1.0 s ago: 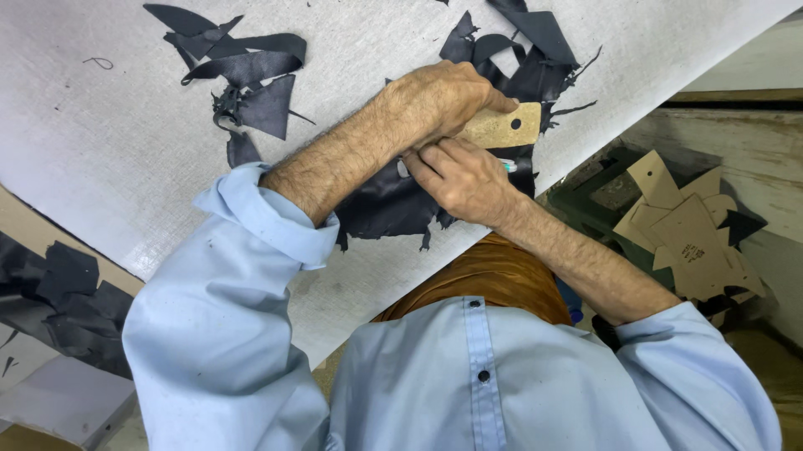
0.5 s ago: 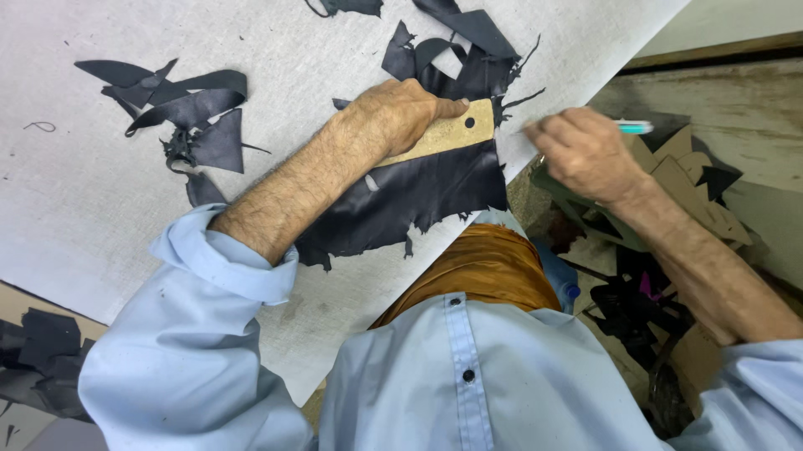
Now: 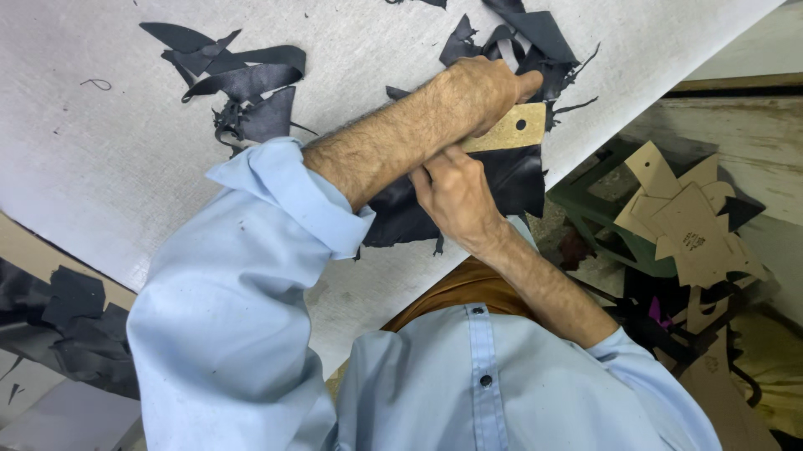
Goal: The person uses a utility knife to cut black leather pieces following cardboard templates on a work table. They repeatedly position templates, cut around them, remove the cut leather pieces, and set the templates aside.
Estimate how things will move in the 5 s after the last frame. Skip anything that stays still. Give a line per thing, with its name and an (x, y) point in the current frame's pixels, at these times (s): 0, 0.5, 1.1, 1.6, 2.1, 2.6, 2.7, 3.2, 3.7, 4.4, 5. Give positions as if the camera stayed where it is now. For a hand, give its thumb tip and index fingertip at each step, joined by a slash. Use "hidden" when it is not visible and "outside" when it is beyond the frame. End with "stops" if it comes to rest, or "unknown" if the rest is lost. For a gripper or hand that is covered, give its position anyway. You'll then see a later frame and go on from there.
tan rectangular template with hole: (492, 132) (502, 132) (470, 115) (434, 106) (317, 52) (314, 83) (314, 83) hidden hidden hidden hidden
rectangular black leather strip: hidden hidden (486, 140) (486, 140) (482, 136) (523, 104) (588, 88) (624, 256) (776, 285) (330, 351) hidden
ragged looped black leather offcut: (524, 44) (524, 44) (524, 44) (524, 44) (524, 44) (524, 53) (554, 55) (558, 192) (558, 192) (558, 192) hidden
left hand: (472, 120)/(523, 87) (489, 122)/(538, 91) (457, 139)/(474, 84) (424, 140)/(415, 95) (356, 118)/(309, 81) (450, 178)/(383, 114) (449, 177)/(382, 114) (575, 261)/(566, 229) (530, 161)/(486, 154) (320, 365)/(325, 344) (449, 311)/(437, 301)
right hand: (417, 167)/(419, 163) (409, 177)/(410, 183) (541, 151)/(530, 154) (619, 185)/(604, 179) (530, 145)/(551, 126) (579, 96)/(585, 103) (649, 84)/(650, 91) (628, 248)/(640, 243) (769, 238)/(777, 220) (550, 284)/(537, 266) (532, 279)/(537, 274)

